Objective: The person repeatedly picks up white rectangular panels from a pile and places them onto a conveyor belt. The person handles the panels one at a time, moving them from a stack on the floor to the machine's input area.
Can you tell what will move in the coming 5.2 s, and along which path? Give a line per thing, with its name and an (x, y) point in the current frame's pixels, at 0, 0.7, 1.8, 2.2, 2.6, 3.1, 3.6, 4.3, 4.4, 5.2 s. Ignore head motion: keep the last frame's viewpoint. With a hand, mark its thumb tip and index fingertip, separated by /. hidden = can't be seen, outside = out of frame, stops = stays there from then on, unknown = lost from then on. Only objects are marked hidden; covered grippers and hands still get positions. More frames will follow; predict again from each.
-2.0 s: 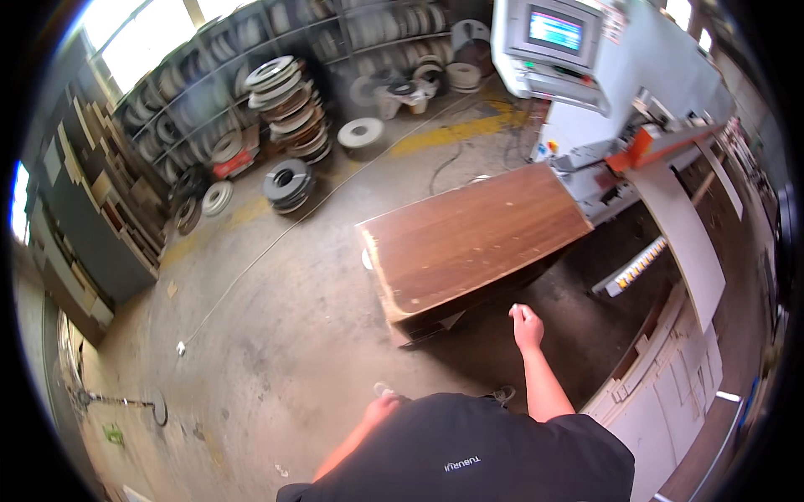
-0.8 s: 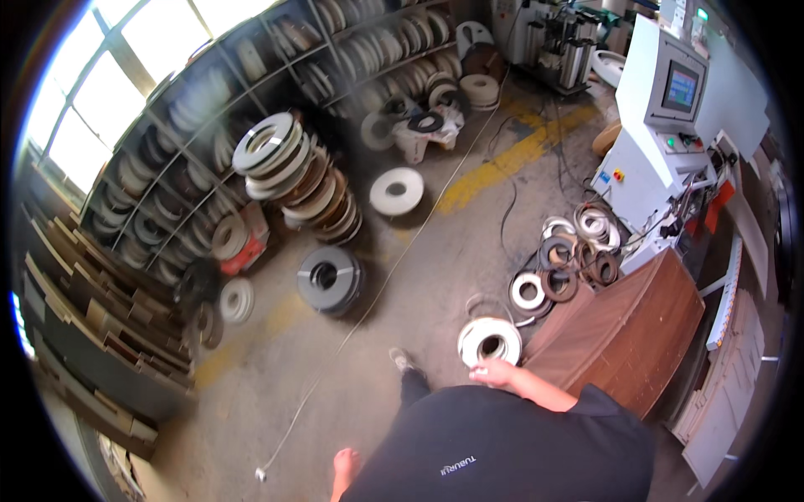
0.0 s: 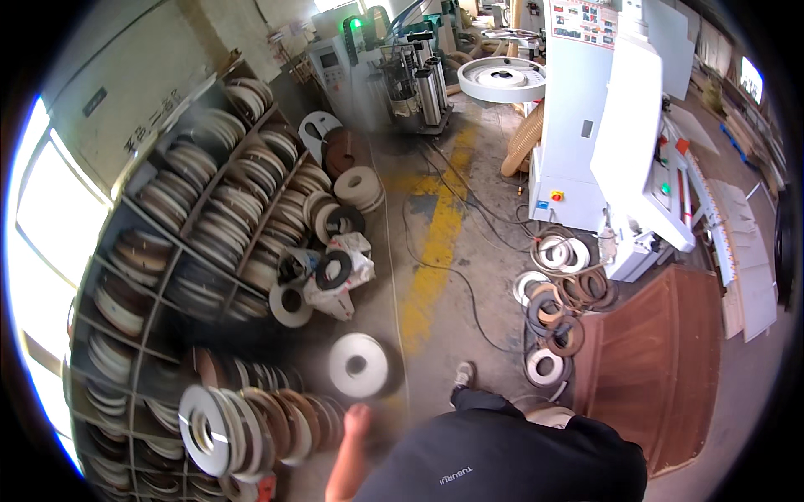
left hand: (365, 406)/(366, 404) (378, 318)/(376, 320) (412, 160)/(412, 162) (430, 119)/(429, 121) (443, 133)/(445, 136) (439, 133)/(442, 136) (438, 141)/(442, 143) (469, 167)/(473, 174) (474, 173)/(477, 182) (512, 349)/(516, 347)
right hand: (515, 421)/(519, 422) (493, 260)/(494, 268) (498, 161)/(498, 165) (467, 168)/(468, 174) (441, 165)/(441, 171) (432, 168)/(432, 175) (418, 194)/(418, 200) (392, 239)/(392, 238) (385, 237)/(385, 237) (394, 359)/(393, 358)

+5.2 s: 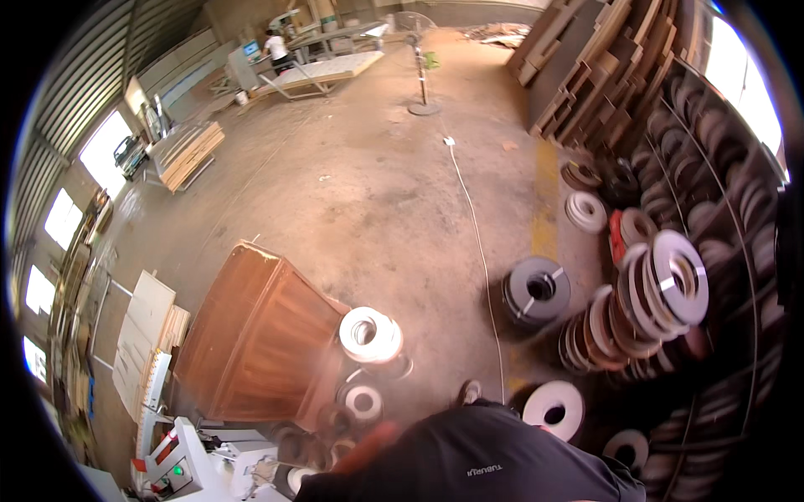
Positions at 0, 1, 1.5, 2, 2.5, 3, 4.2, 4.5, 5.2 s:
left hand: (398, 434)/(393, 434) (346, 239)/(346, 240) (300, 231)/(302, 235) (249, 223)/(251, 227) (235, 261)/(239, 264) (230, 289)/(233, 289) (190, 297)/(194, 298) (189, 301)/(193, 302) (166, 331)/(169, 330)
right hand: (523, 432)/(524, 432) (440, 240)/(443, 242) (355, 175)/(357, 178) (281, 198)/(282, 203) (250, 223)/(253, 225) (188, 265)/(191, 266) (190, 281)/(199, 284) (196, 278)/(204, 282) (176, 276)/(182, 281)

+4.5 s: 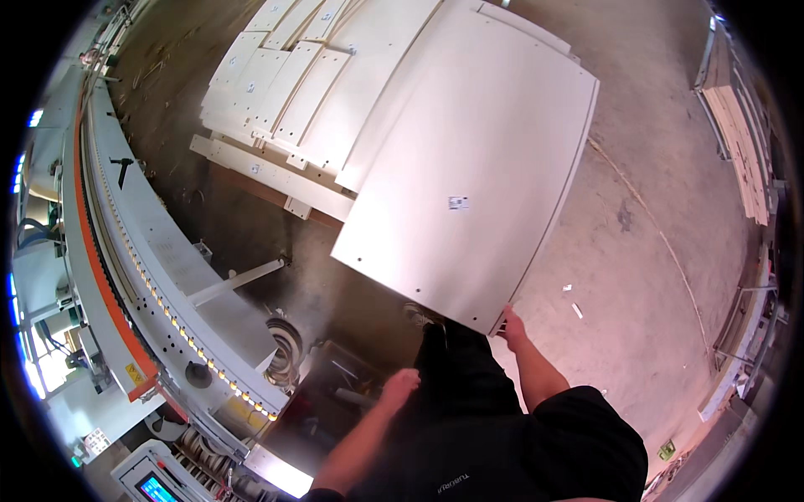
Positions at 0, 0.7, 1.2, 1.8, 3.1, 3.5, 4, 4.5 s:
large white panel: (471, 173) (375, 252) (334, 326) (283, 367) (221, 346) (190, 315) (109, 199) (109, 199)
white panel with groove: hidden (468, 114) (468, 114) (468, 114) (468, 114) (468, 114) (468, 114) (452, 139)
left hand: (415, 375)/(418, 373) (315, 390)/(323, 390) (289, 448)/(302, 444) (278, 460)/(280, 461) (235, 420)/(224, 419) (210, 399)/(202, 397) (350, 391)/(350, 384) (407, 415)/(406, 410)
right hand: (507, 306)/(496, 313) (530, 243)/(516, 248) (515, 242)/(503, 239) (483, 276)/(469, 271) (309, 296)/(319, 292) (279, 283)/(286, 275) (425, 274)/(423, 281) (491, 222)/(483, 232)

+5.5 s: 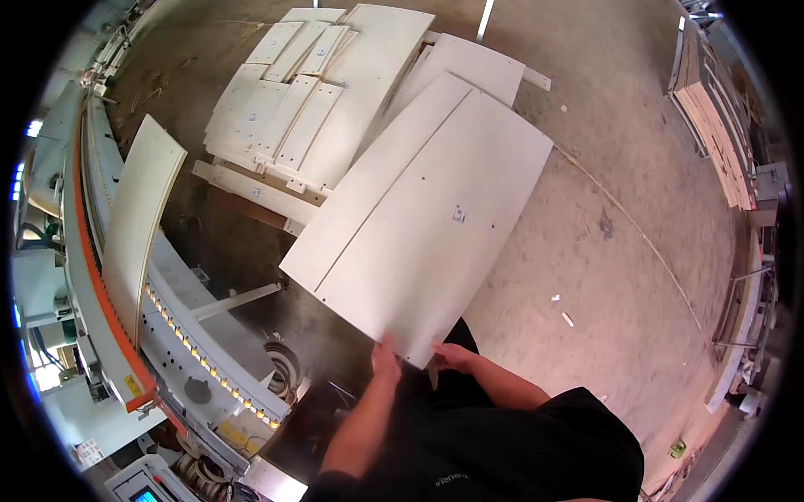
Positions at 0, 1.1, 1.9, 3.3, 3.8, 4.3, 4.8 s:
white panel with groove: (425, 213) (285, 377) (218, 421) (109, 202) stops
plain white panel with corner holes: (467, 69) (467, 69) (467, 69) (467, 69) (467, 69) (434, 149) (420, 147)
left hand: (389, 333)/(392, 329) (276, 457)/(292, 453) (269, 453)/(253, 451) (222, 392)/(208, 390) (325, 392)/(325, 386) (362, 401)/(364, 398) (374, 294)/(379, 294)
right hand: (433, 342)/(424, 351) (478, 258)/(466, 257) (327, 345)/(332, 343) (324, 328)/(329, 326) (442, 267)/(447, 278) (463, 232)/(460, 242) (435, 264)/(424, 273)

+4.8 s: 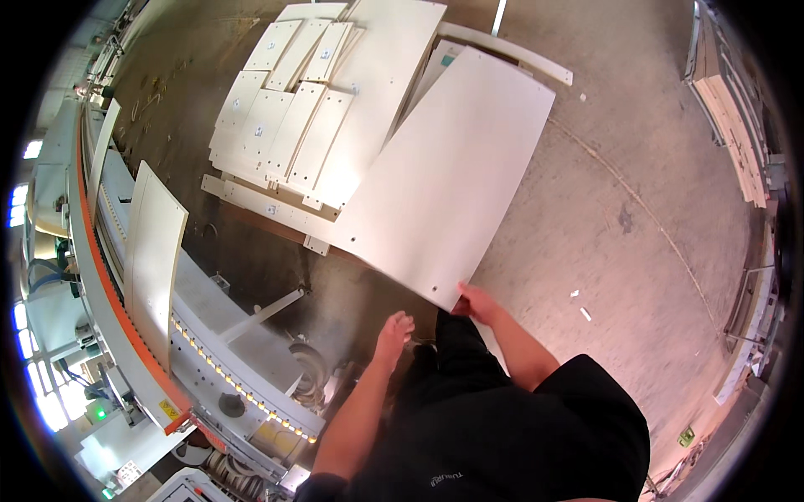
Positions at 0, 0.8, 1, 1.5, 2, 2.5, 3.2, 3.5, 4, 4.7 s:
plain white panel with corner holes: (448, 176) (418, 230) (405, 244) (337, 356) (274, 405) (258, 406) (215, 359) (207, 344) (207, 344) hidden
narrow white strip: (266, 207) (266, 207) (266, 207) (266, 207) (266, 207) (266, 207) (266, 207) (266, 207) (266, 207) (323, 277)
left hand: (403, 318)/(407, 315) (348, 330)/(361, 327) (331, 345)/(346, 346) (288, 434)/(304, 431) (291, 447)/(279, 449) (283, 442)/(269, 442) (234, 408)/(224, 410) (288, 382)/(284, 378) (393, 342)/(395, 342) (364, 263)/(360, 283)
right hand: (462, 282)/(450, 290) (501, 222)/(491, 226) (502, 237)/(491, 236) (531, 226)/(513, 221) (389, 311)/(385, 311) (341, 337)/(349, 328) (271, 298)/(281, 291) (346, 333)/(345, 307) (415, 290)/(413, 261) (452, 250)/(444, 215)

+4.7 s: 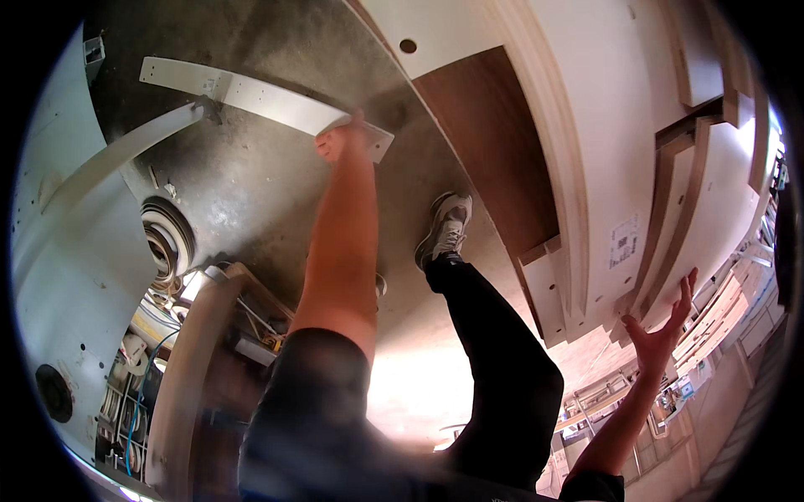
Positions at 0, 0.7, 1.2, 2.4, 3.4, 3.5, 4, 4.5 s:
narrow white strip: (261, 98) (115, 197) hidden hidden hidden hidden hidden hidden
white panel with green sticker: (712, 213) (712, 213) (712, 213) (712, 213) (688, 187) (690, 182) (693, 234) (665, 319)
left hand: (360, 114)/(326, 144) (152, 290)/(159, 217) outside/(207, 434) (530, 47)/outside (550, 198)/(523, 118) (518, 247)/(494, 178) (546, 408)/(535, 375) outside/(390, 469)
right hand: (631, 313)/(685, 274) (636, 318)/(678, 263) (643, 321)/(667, 252) (645, 325)/(668, 256) (633, 296)/(606, 290) (632, 300)/(604, 291) (596, 364)/(567, 351) (629, 341)/(612, 324)

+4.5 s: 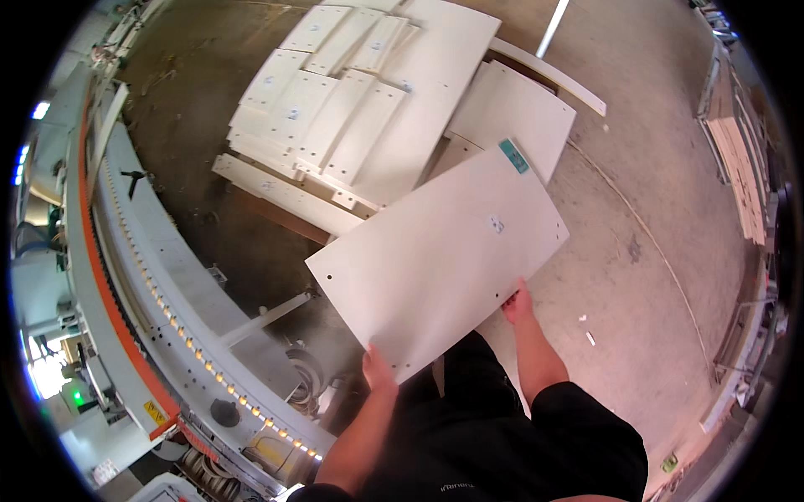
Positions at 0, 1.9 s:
white panel with green sticker: (442, 257) (262, 408)
left hand: (370, 344)/(378, 342) (288, 451)/(271, 453)
right hand: (522, 277)/(509, 278) (336, 387)/(349, 383)

